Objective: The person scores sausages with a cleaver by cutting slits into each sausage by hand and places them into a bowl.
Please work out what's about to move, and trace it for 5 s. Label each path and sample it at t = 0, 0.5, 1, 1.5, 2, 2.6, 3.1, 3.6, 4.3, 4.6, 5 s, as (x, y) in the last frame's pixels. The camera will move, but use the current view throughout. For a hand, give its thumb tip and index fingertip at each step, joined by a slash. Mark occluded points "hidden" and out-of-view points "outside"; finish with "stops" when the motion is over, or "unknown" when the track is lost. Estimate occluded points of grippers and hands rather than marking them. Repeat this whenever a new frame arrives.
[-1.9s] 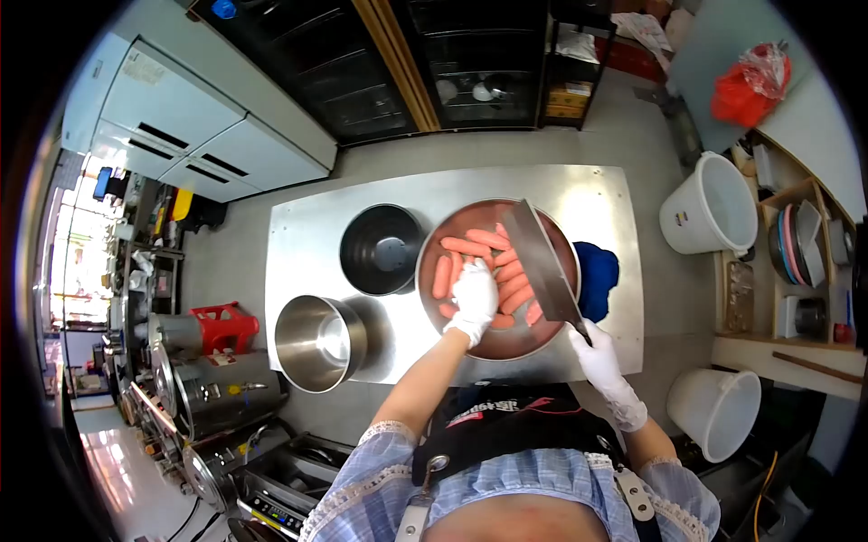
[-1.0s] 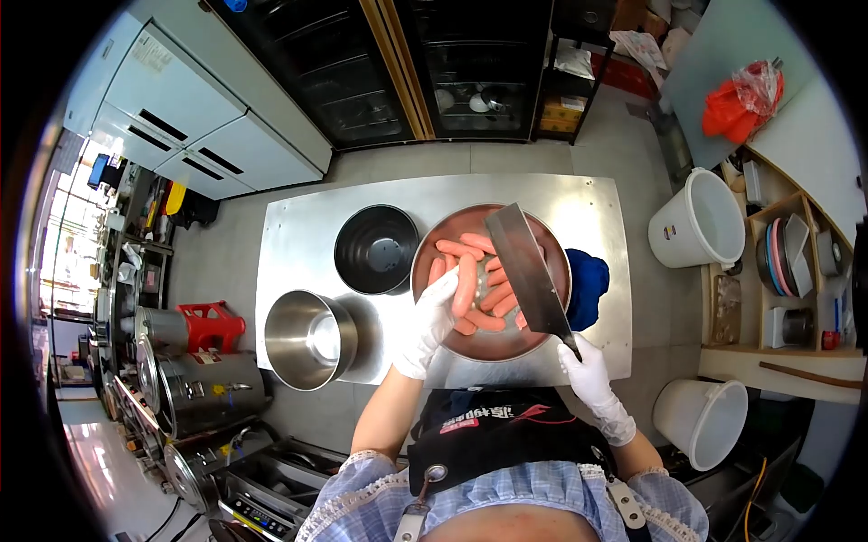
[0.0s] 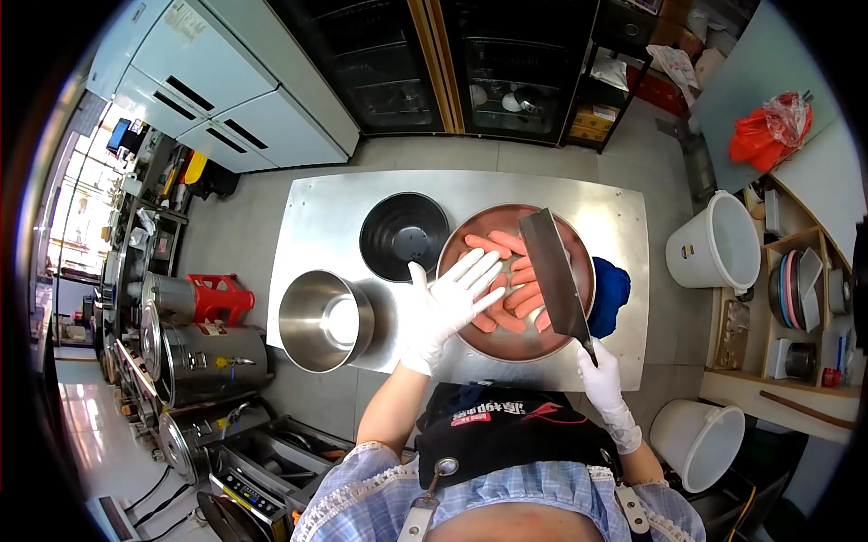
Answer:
steel cleaver: (555, 275) (548, 273) (545, 278) (515, 283) (513, 276) (506, 280) (505, 276) (502, 273) (494, 273) (520, 259) (508, 273)
pink sausage: (498, 298) (501, 292) (497, 290) (482, 297) (491, 309) (480, 295) (483, 296) (478, 286) (486, 301) (479, 278) (463, 282)
left hand: (412, 258)/(480, 248) (504, 283)/(492, 292) (485, 281)/(497, 273) (469, 283)/(479, 268) (488, 302)/(486, 278) (471, 277)/(479, 261) (473, 279)/(474, 265) (470, 268)/(482, 258) (480, 278)/(494, 270) (461, 265)/(481, 260) (449, 268)/(458, 261)
right hand: (579, 351)/(577, 346) (577, 348)/(576, 350) (576, 357)/(580, 361) (559, 360)/(557, 347) (554, 356)/(553, 345) (556, 359)/(552, 347) (549, 354)/(548, 345) (549, 355)/(549, 351) (539, 350)/(543, 351) (554, 346)/(555, 343) (552, 354)/(553, 354)

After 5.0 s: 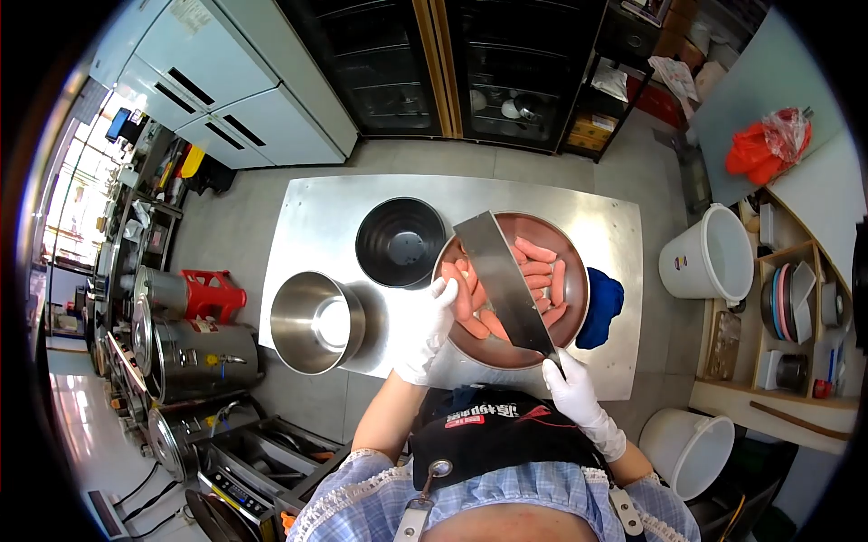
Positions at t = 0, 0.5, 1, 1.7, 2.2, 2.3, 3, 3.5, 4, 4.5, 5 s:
steel cleaver: (503, 282) (494, 293) (490, 289) (488, 284) (487, 289) (488, 288) (492, 280) (481, 287) (483, 283) (488, 275) (547, 262)
pink sausage: (458, 290) (449, 294) (457, 301) (456, 296) (460, 298) (461, 298) (462, 291) (464, 299) (471, 309) (480, 315) (404, 232)
left hand: (445, 275)/(454, 268) (439, 280)/(456, 269) (447, 288)/(459, 285) (450, 275)/(466, 278) (455, 277)/(470, 271) (459, 277)/(474, 271) (461, 271)/(480, 268) (464, 283)/(475, 275) (465, 292)/(480, 291) (472, 290)/(489, 292) (405, 229)/(395, 218)
right hand: (545, 364)/(546, 364) (543, 368)/(540, 357) (536, 362)/(538, 361) (537, 363)/(538, 360) (534, 363)/(532, 356) (534, 363)/(535, 361) (537, 362)/(539, 361) (530, 363)/(531, 358) (528, 359)/(535, 364) (528, 354)/(530, 354) (564, 344)/(557, 340)

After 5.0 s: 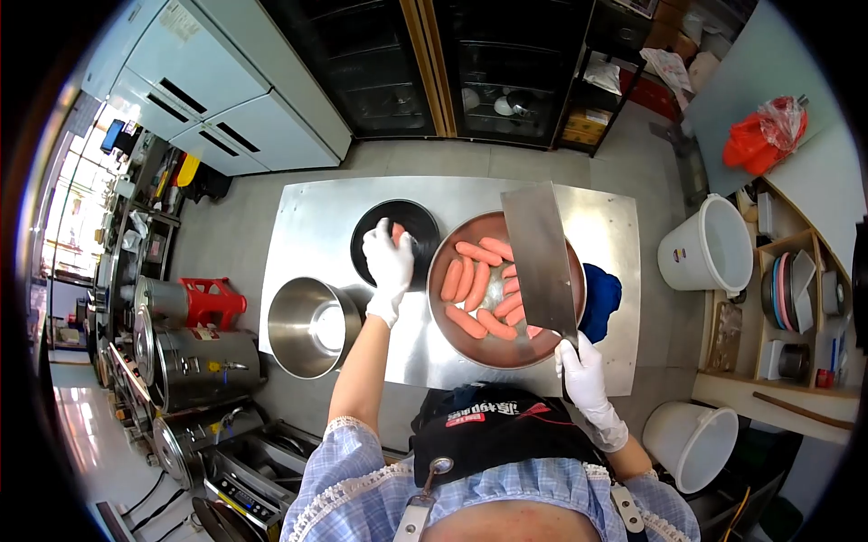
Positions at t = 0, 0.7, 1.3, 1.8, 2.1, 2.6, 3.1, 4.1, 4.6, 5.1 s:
steel cleaver: (541, 260) (555, 272) (520, 276) (524, 280) (517, 276) (511, 273) (500, 282) (493, 284) (510, 269) (505, 276)
pink sausage: (477, 253) (500, 257) (487, 283) (486, 284) (483, 292) (478, 290) (474, 297) (471, 291) (474, 278) (451, 282)
left hand: (399, 232)/(388, 221) (499, 274)/(500, 267) (488, 276)/(495, 262) (484, 266)/(502, 267) (485, 273)/(494, 283) (471, 270)/(483, 277) (474, 281)/(484, 271) (469, 270)/(477, 268) (462, 272)/(482, 273) (446, 272)/(457, 268)
right hand: (561, 343)/(554, 338) (570, 352)/(563, 349) (556, 354)/(555, 343) (558, 359)/(556, 350) (551, 357)/(549, 349) (549, 357)/(548, 351) (543, 361)/(543, 356) (537, 364)/(536, 355) (543, 357)/(542, 352) (545, 361)/(544, 359)

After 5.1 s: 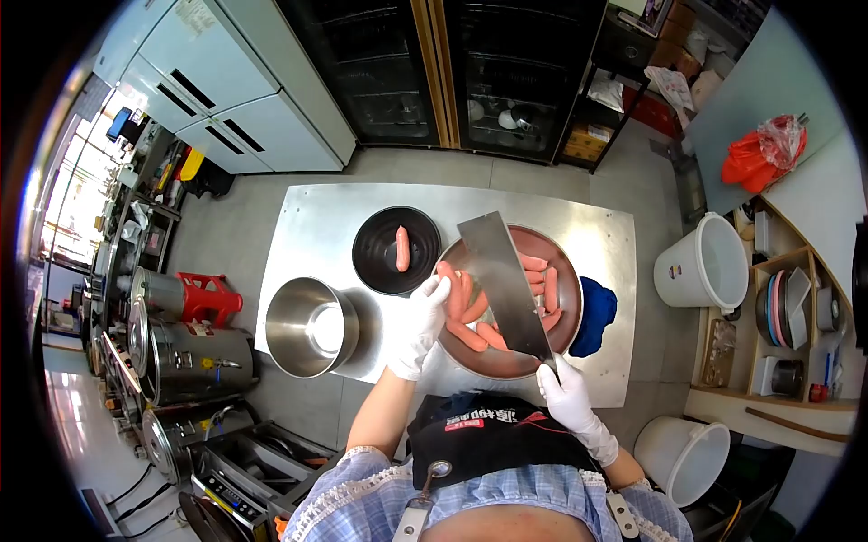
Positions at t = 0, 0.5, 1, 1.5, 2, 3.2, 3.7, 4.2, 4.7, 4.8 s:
steel cleaver: (505, 285) (492, 295) (489, 292) (491, 294) (485, 299) (478, 296) (481, 292) (547, 276) (561, 279) (560, 281)
pink sausage: (452, 289) (446, 296) (455, 306) (450, 295) (454, 306) (465, 314) (466, 314) (436, 288) (410, 264) (410, 264)
left hand: (447, 278)/(458, 274) (441, 281)/(451, 272) (446, 286)/(458, 288) (444, 273)/(460, 279) (454, 275)/(480, 278) (463, 283)/(474, 275) (463, 283)/(476, 277) (437, 253)/(438, 244) (498, 276)/(497, 266) (501, 276)/(497, 270)
right hand: (541, 369)/(539, 366) (537, 373)/(536, 368) (532, 370)/(535, 371) (534, 375)/(535, 373) (530, 374)/(528, 364) (526, 374)/(526, 368) (525, 371)/(528, 372) (565, 356)/(556, 345) (573, 361)/(567, 361) (572, 362)/(567, 362)

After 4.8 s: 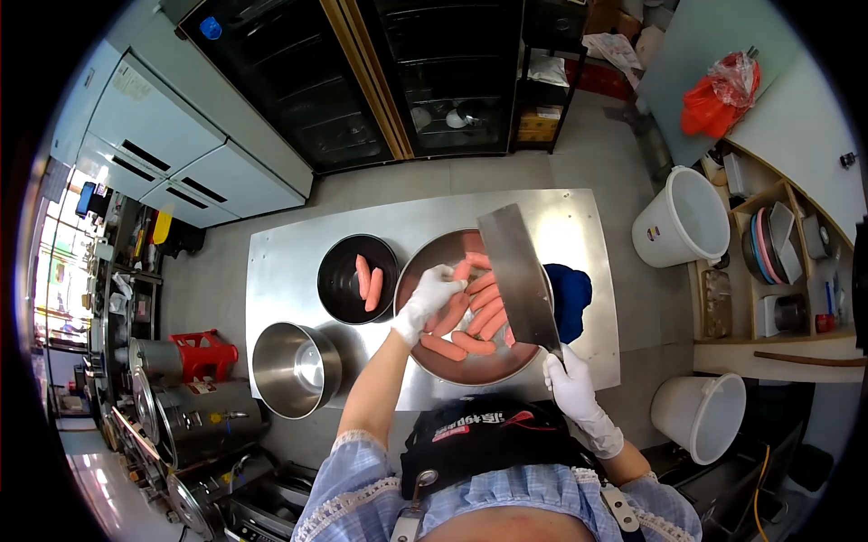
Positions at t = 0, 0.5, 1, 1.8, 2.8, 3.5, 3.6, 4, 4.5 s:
steel cleaver: (519, 278) (470, 295) (469, 303) (462, 303) (469, 298) (463, 305) (460, 305) (456, 297) (448, 307)
pink sausage: (462, 272) (433, 309) (432, 319) (428, 315) (431, 310) (429, 317) (427, 318) (436, 322) (423, 317)
left hand: (463, 283)/(460, 277) (435, 302)/(442, 287) (423, 304)/(440, 299) (426, 296)/(436, 298) (424, 300)/(436, 297) (426, 303)/(431, 308) (421, 306)/(433, 308) (429, 309)/(439, 298) (419, 303)/(434, 296)
right hand: (548, 357)/(543, 358) (526, 366)/(522, 358) (525, 373)/(521, 364) (518, 375)/(513, 363) (521, 374)/(515, 363) (520, 376)/(513, 366) (518, 376)/(511, 365) (512, 371)/(512, 366) (509, 377)/(505, 366)

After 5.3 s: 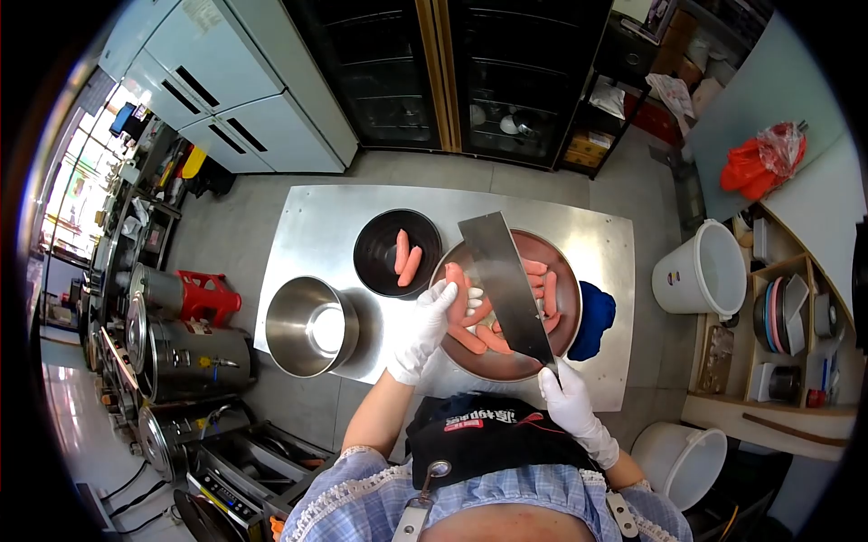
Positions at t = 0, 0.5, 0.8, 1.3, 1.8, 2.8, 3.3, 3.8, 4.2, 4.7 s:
steel cleaver: (505, 287) (493, 299) (492, 300) (489, 294) (489, 303) (482, 308) (480, 296) (512, 280) (531, 280) (539, 284)
pink sausage: (457, 291) (444, 293) (444, 296) (455, 307) (450, 299) (451, 300) (464, 312) (406, 255) (386, 258) (386, 258)
left hand: (457, 289)/(465, 277) (435, 284)/(431, 262) (430, 279)/(442, 273) (449, 291)/(461, 295) (445, 273)/(451, 264) (459, 284)/(467, 277) (467, 292)/(477, 281) (393, 242)/(406, 241) (460, 288)/(459, 289) (492, 294)/(485, 285)
right hand: (542, 373)/(539, 362) (539, 377)/(536, 364) (538, 375)/(535, 363) (534, 372)/(533, 368) (536, 379)/(534, 366) (533, 383)/(528, 369) (526, 374)/(526, 370) (543, 366)/(541, 367) (556, 360)/(548, 361) (561, 364)/(556, 358)

